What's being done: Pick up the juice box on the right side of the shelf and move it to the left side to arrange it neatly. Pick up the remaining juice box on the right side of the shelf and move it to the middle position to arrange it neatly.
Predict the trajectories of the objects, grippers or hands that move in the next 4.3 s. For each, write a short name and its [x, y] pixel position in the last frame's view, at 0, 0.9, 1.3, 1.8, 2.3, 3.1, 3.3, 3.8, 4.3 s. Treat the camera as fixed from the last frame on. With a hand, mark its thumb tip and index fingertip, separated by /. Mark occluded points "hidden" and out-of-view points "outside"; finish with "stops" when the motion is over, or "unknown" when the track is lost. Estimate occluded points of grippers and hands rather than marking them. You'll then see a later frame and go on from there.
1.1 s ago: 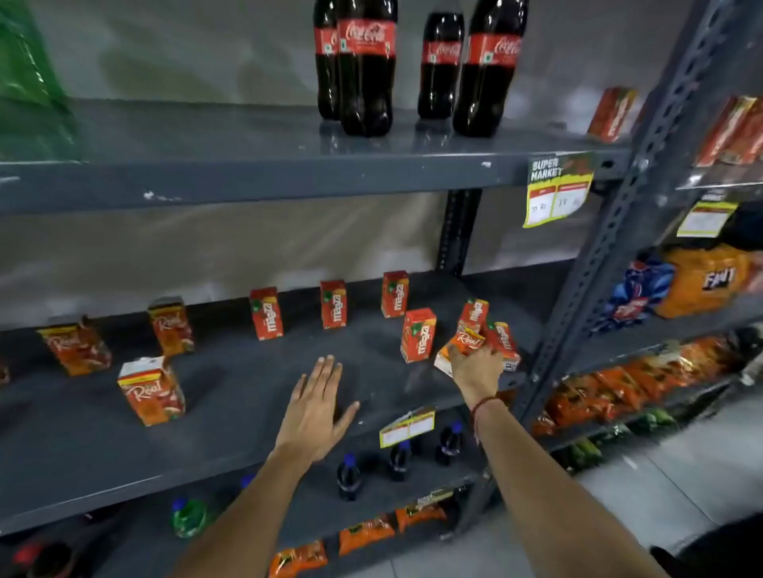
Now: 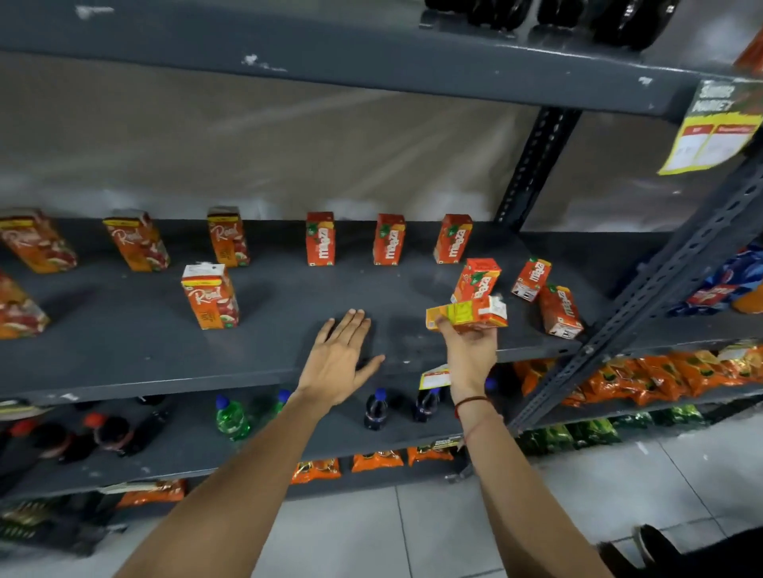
orange Real juice box: [467, 315] [138, 294] stops
red Maaza juice box: [559, 311] [559, 311] [559, 311] [559, 311] [557, 301] [422, 281] [419, 287] stops
left hand: [383, 352]/[362, 318] [123, 377]/[108, 359] [127, 378]/[108, 357] [327, 357]/[315, 336] [409, 346]/[381, 329] [414, 361]/[383, 325] stops
right hand: [435, 318]/[462, 310] [107, 312]/[155, 297] [117, 326]/[167, 295] [422, 304]/[430, 306] [549, 302]/[563, 314] [406, 291]/[434, 284] [402, 304]/[435, 292] [519, 272]/[549, 282] [540, 274]/[541, 295]

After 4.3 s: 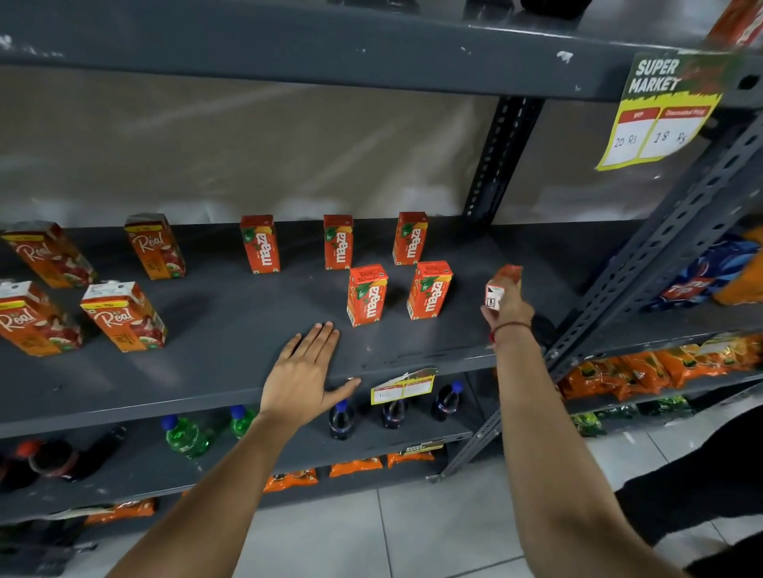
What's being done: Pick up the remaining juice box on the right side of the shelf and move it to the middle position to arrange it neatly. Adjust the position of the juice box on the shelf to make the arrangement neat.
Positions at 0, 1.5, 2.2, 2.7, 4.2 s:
red Maaza juice box: [367, 294] [368, 294] [344, 297] [349, 297] [319, 300]
red Maaza juice box: [503, 287] [277, 302] [262, 305] [268, 304] [256, 305]
left hand: [357, 372]/[328, 338] [310, 322]/[252, 317] [285, 329]/[256, 329] [294, 331]/[253, 317] [76, 353]/[39, 352]
right hand: [497, 274]/[502, 296] [348, 326]/[394, 304] [323, 318]/[355, 310] [325, 322]/[362, 312] [114, 344]/[162, 330]

